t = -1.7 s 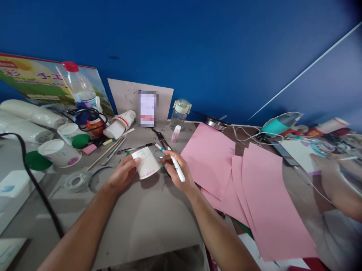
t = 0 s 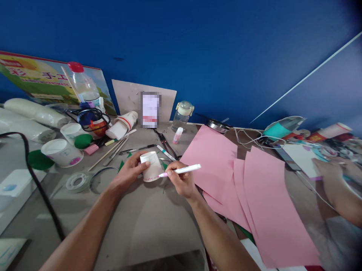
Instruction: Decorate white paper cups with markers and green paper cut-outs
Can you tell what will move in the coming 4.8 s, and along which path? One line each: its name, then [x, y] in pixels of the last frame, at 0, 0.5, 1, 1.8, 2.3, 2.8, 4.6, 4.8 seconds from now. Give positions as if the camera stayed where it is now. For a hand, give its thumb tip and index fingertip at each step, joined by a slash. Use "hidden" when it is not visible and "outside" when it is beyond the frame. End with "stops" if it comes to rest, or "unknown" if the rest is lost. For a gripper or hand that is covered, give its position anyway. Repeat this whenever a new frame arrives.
white marker with pink tip: [180, 171] [178, 172] [177, 171] [178, 170] [180, 169] [177, 171] [172, 172] [180, 168]
right hand: [168, 170]/[167, 176] [166, 171]/[165, 177] [166, 171]/[166, 177] [167, 170]/[167, 176] [168, 169]/[168, 174] [165, 172]/[165, 177] [163, 170]/[160, 161] [170, 162]/[168, 154]

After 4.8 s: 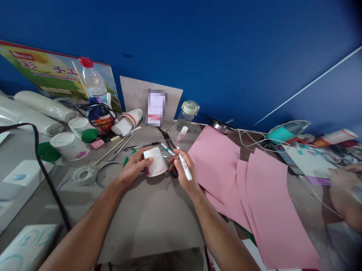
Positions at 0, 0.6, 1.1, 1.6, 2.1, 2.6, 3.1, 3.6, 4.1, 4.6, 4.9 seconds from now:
left hand: [153, 157]/[155, 150] [155, 157]/[156, 151] [156, 157]/[156, 152] [157, 157]/[157, 153] [157, 158]/[157, 153] [158, 158]/[158, 153] [158, 159]/[158, 152] [159, 159]/[158, 152] stops
right hand: [175, 160]/[173, 151] [177, 161]/[172, 167] [175, 161]/[170, 167] [174, 162]/[171, 169] [174, 162]/[171, 170] [172, 164]/[170, 171] [173, 164]/[169, 172] [172, 164]/[169, 171] [170, 166]/[167, 173] stops

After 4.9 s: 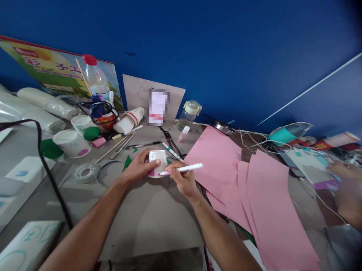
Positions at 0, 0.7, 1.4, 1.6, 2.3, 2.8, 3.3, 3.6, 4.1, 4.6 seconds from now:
white paper cup with pink markings: [158, 163] [157, 160] [157, 157] [155, 156] [155, 159] stops
white marker with pink tip: [182, 169] [191, 164] [179, 172] [177, 172] [187, 167] stops
left hand: [161, 160]/[160, 154] [154, 156]/[156, 148] [153, 154]/[155, 146] [154, 151]/[153, 145] [154, 153]/[154, 147] [156, 155]/[155, 148] stops
right hand: [169, 167]/[166, 174] [182, 155]/[179, 147] [169, 167]/[169, 155] [168, 168]/[166, 156] [175, 164]/[169, 167] stops

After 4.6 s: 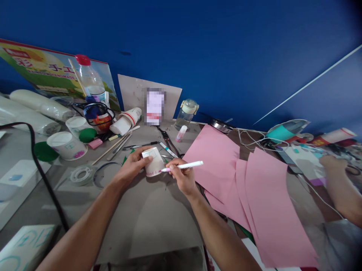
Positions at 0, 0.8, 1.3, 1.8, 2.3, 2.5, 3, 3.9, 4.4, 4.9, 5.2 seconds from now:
white marker with pink tip: [183, 166] [184, 165] [182, 166] [185, 164] [191, 161] [186, 167] [181, 173] [182, 167] stops
right hand: [171, 164]/[167, 169] [172, 163]/[168, 167] [171, 164]/[168, 169] [173, 163]/[169, 168] [180, 155]/[175, 151] [176, 157]/[173, 150] [170, 165]/[167, 156] [172, 164]/[166, 168] [171, 164]/[166, 171] [175, 163]/[169, 168] [173, 163]/[167, 168]

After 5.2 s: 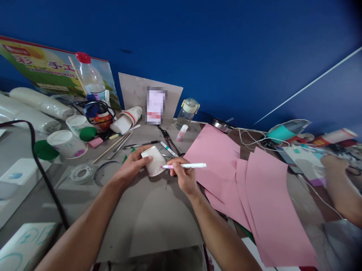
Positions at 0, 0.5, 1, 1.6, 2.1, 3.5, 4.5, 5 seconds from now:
white marker with pink tip: [184, 166] [191, 163] [191, 166] [184, 168] [179, 172] [181, 172] stops
right hand: [174, 162]/[168, 167] [181, 156]/[174, 150] [180, 157]/[176, 149] [174, 164]/[165, 165] [167, 169]/[163, 174] [168, 168]/[165, 175] stops

